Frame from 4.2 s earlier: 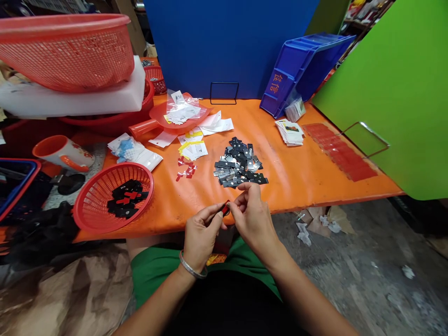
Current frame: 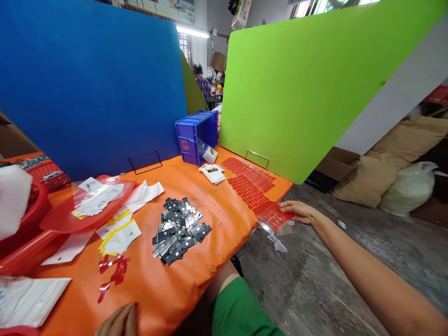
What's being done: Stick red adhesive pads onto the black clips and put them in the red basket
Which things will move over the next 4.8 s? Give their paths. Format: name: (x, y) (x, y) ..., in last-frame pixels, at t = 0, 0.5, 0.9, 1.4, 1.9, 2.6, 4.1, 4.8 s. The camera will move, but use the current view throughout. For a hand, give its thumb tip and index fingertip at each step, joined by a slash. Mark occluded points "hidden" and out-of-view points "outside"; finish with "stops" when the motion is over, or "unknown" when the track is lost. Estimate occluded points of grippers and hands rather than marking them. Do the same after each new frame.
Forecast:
sheet of red adhesive pads: (258, 201) (243, 212) (232, 216) (226, 215) (226, 215) (226, 215) (229, 211) (223, 210)
pile of black clips: (178, 230) (178, 230) (178, 230) (178, 230) (171, 228) (166, 244) stops
right hand: (280, 210)/(282, 206) (268, 225)/(272, 219) (249, 237)/(255, 227) (201, 240)/(201, 223) (168, 255)/(173, 230) (152, 236)/(150, 224) (224, 234)/(219, 225) (229, 243)/(223, 243)

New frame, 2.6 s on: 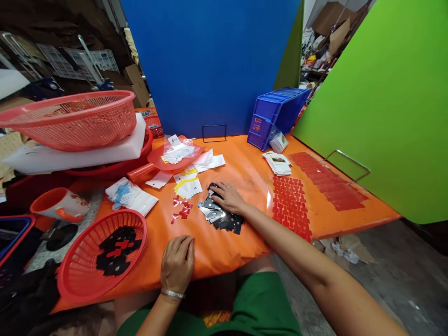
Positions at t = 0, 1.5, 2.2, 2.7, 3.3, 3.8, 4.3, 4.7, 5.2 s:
sheet of red adhesive pads: (290, 206) (293, 208) (289, 204) (281, 203) stops
red adhesive pad: hidden hidden hidden hidden hidden hidden (271, 221) (256, 231) (245, 235)
left hand: (192, 243)/(194, 237) (195, 243)/(195, 237) (194, 243)/(195, 237) (195, 241)/(196, 235) (263, 227)/(263, 220) (262, 228)/(261, 217) (226, 217)/(221, 213) (213, 217)/(215, 218) (219, 222)/(216, 218)
right hand: (213, 196)/(211, 187) (279, 227)/(274, 216) (287, 239)/(279, 235) (273, 219)/(269, 218) (269, 217)/(267, 216) (273, 215)/(272, 217) (273, 221)/(277, 221) (257, 230)/(262, 230) (247, 234)/(251, 235)

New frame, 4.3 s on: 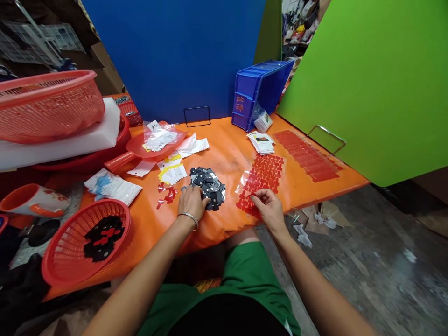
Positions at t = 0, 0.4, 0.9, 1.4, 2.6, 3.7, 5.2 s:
black clip: hidden hidden (199, 203) (200, 212) (202, 223) stops
red adhesive pad: (250, 196) (235, 206) (226, 211) (221, 217) (208, 223) (208, 222) (204, 221)
left hand: (209, 198)/(205, 194) (196, 199)/(197, 199) (203, 203)/(199, 200) (203, 218)/(202, 215) (205, 230)/(207, 218) (205, 226)/(208, 217) (203, 225)/(205, 218)
right hand: (251, 196)/(256, 196) (236, 205)/(240, 205) (227, 210)/(231, 211) (221, 216)/(225, 215) (207, 223)/(209, 223) (207, 223)/(208, 223) (207, 218)/(208, 220)

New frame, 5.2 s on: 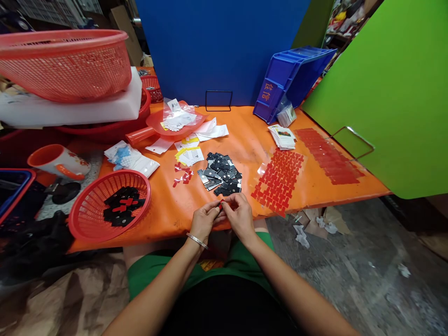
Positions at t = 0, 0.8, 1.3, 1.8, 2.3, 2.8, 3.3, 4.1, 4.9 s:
red adhesive pad: hidden hidden hidden hidden (260, 192) (268, 191) (248, 197) (232, 203) (225, 205)
right hand: (225, 201)/(226, 203) (230, 197)/(225, 203) (272, 192)/(270, 194) (265, 195)/(263, 195) (265, 194)/(263, 195) (272, 189)/(276, 191) (250, 195)/(255, 197) (234, 200)/(239, 200) (225, 203)/(230, 203)

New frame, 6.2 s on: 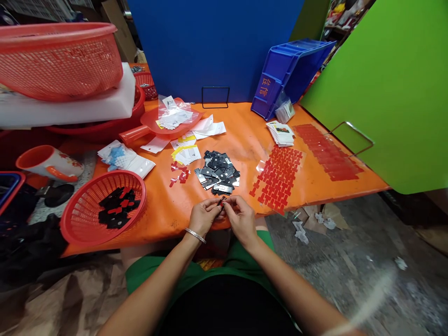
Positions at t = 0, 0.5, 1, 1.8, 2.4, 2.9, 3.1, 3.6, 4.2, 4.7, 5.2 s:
black clip: (221, 203) (222, 202) (221, 202) (223, 202) (226, 211) hidden hidden hidden hidden hidden hidden
black clip: hidden hidden hidden hidden hidden (229, 188) (226, 185) (217, 200) (259, 191) (258, 191) (253, 196)
right hand: (226, 203)/(225, 204) (228, 198)/(227, 200) (226, 198)/(227, 201) (229, 199)/(229, 197) (230, 197)/(228, 207) (229, 189)/(224, 190) (233, 188)/(229, 190) (260, 198)/(257, 198) (273, 198)/(271, 197) (275, 197)/(273, 198) (265, 196)/(269, 197)

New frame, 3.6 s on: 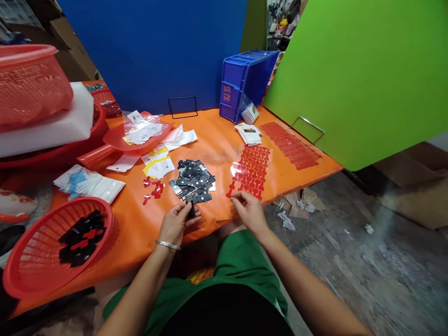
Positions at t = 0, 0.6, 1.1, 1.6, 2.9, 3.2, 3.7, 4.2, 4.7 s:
black clip: (191, 210) (232, 193) (232, 193) (227, 198) (215, 209) stops
red adhesive pad: hidden hidden (244, 195) (235, 198) (219, 208) stops
left hand: (195, 203)/(193, 205) (236, 192)/(233, 191) (237, 193)/(234, 190) (231, 207)/(230, 198) (217, 218)/(219, 208) (217, 218)/(219, 208) (218, 218)/(219, 208) (218, 211)/(220, 208) (218, 211)/(219, 208)
right hand: (233, 199)/(231, 200) (248, 196)/(246, 196) (249, 195)/(247, 196) (236, 198)/(241, 197) (217, 208)/(221, 208) (217, 209)/(220, 208) (218, 209)/(220, 208) (217, 209)/(219, 209) (219, 204)/(220, 206)

